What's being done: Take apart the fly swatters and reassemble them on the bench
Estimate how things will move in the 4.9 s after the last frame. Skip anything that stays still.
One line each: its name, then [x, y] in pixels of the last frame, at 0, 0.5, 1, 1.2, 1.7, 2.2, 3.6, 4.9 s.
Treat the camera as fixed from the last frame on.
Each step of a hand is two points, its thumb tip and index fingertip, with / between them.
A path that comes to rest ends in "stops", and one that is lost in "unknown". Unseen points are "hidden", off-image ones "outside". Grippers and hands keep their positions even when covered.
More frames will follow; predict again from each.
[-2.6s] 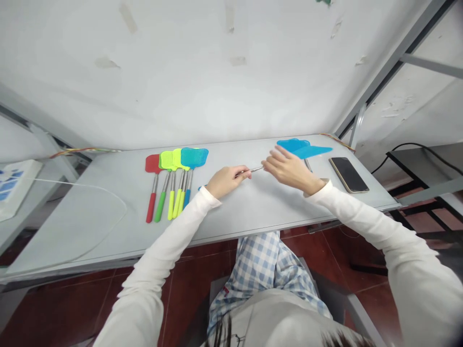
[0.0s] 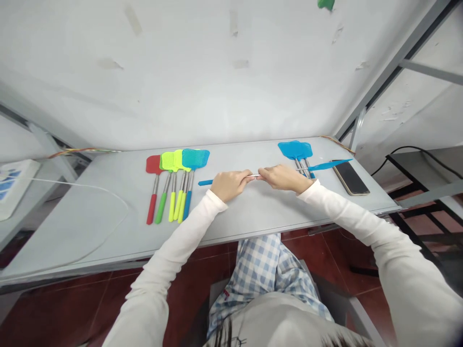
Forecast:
blue telescopic fly swatter: [276, 174] [268, 171] [266, 175] [262, 170] [262, 171] [260, 167] [293, 165] [293, 165]
blue telescopic fly swatter: [192, 179] [192, 179] [192, 179] [192, 179] [192, 179] [192, 179] [216, 188] [247, 162]
left hand: [252, 178]/[249, 178] [233, 181]/[231, 180] [249, 182]/[247, 181] [237, 178]/[234, 178] [239, 181]/[238, 181] [250, 182]/[247, 172] [208, 196]/[208, 189] [239, 166]/[236, 175]
right hand: [260, 178]/[264, 176] [278, 166]/[288, 167] [261, 176]/[266, 171] [270, 178]/[269, 157] [278, 153]/[277, 154] [295, 144]/[284, 156] [283, 171]/[280, 163] [271, 161]/[263, 159]

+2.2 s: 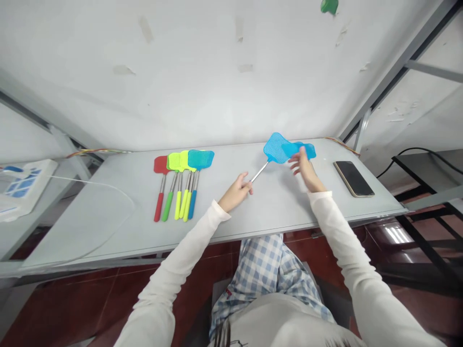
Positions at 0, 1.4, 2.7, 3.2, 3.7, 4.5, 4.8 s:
blue telescopic fly swatter: [263, 167] [296, 166] stops
blue telescopic fly swatter: [197, 179] [220, 187] [251, 162] [258, 172] [252, 164] [254, 166] [261, 172]
left hand: [253, 182]/[250, 172] [212, 195]/[212, 188] [243, 166]/[239, 175] [252, 176]/[248, 177] [215, 174]/[214, 173] [220, 177]/[215, 176] [215, 179]/[209, 180]
right hand: [298, 145]/[287, 157] [286, 171]/[283, 163] [274, 161]/[266, 159] [259, 175]/[263, 174] [289, 162]/[293, 162] [278, 170]/[286, 169] [285, 172]/[294, 172]

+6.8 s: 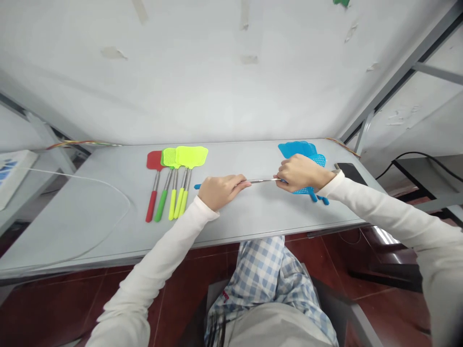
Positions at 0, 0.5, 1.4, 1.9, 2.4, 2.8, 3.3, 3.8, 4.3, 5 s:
blue telescopic fly swatter: [264, 180] [261, 173] [258, 163] [257, 162] [259, 160] [254, 165] [262, 165] [258, 160] [266, 166] [274, 166]
left hand: [251, 184]/[243, 183] [254, 177]/[246, 177] [249, 166]/[244, 168] [250, 164]/[244, 167] [248, 162]/[246, 167] [250, 168]/[245, 166] [248, 168]/[245, 166] [218, 169]/[214, 167] [209, 177]/[203, 175] [216, 178]/[207, 178]
right hand: [275, 178]/[284, 179] [263, 172]/[267, 169] [263, 164]/[259, 161] [266, 162]/[259, 158] [270, 162]/[264, 156] [263, 166]/[259, 163] [267, 165]/[264, 163] [294, 161]/[293, 160] [294, 164]/[295, 164] [298, 164]/[302, 159]

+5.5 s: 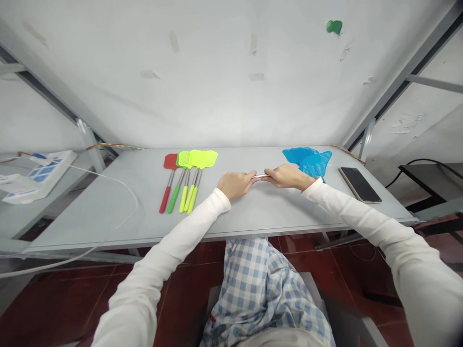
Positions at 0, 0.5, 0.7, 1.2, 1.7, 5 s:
blue telescopic fly swatter: [271, 175] [268, 181] [265, 179] [263, 163] [266, 171] [297, 172]
left hand: [258, 181]/[251, 179] [243, 186]/[234, 186] [251, 186]/[243, 185] [255, 178]/[256, 182] [275, 187]/[272, 178] [209, 195]/[206, 182]
right hand: [263, 181]/[269, 177] [275, 181]/[286, 176] [269, 182]/[277, 178] [276, 164]/[274, 153] [267, 177]/[266, 185] [305, 195]/[310, 204]

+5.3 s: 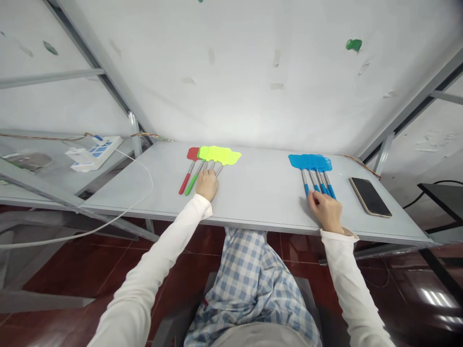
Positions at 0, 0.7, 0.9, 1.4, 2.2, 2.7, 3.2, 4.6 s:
neon yellow telescopic fly swatter: [218, 172] [259, 166] [267, 166] [269, 164] [268, 162] [277, 158] [282, 166] [291, 171]
left hand: [215, 179]/[218, 175] [251, 169]/[252, 166] [263, 168]/[262, 166] [263, 163]/[262, 170] [262, 163]/[265, 162] [256, 161]/[260, 164] [268, 166]/[261, 167] [266, 171]/[261, 172]
right hand: [310, 194]/[314, 206] [266, 167]/[261, 163] [273, 166]/[272, 167] [276, 164]/[273, 162] [274, 161]/[272, 164] [300, 157]/[296, 160] [287, 169]/[288, 169] [283, 173]/[288, 171]

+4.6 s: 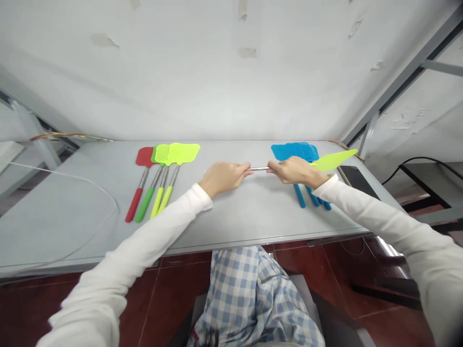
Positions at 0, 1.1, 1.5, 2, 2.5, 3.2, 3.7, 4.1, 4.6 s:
neon yellow telescopic fly swatter: [279, 168] [266, 177] [262, 173] [259, 171] [261, 168] [265, 171] [262, 169] [265, 169] [272, 172]
left hand: [248, 173]/[242, 173] [252, 182]/[244, 182] [242, 176]/[233, 177] [252, 175]/[245, 177] [228, 172]/[219, 184] [253, 184]/[239, 177] [219, 179]/[209, 180] [205, 179]/[195, 181] [216, 179]/[203, 180]
right hand: [270, 172]/[274, 167] [270, 174]/[276, 175] [263, 175]/[269, 171] [268, 170]/[269, 170] [296, 165]/[289, 165] [274, 173]/[282, 171] [305, 168]/[309, 170] [306, 169]/[310, 170] [294, 174]/[297, 171]

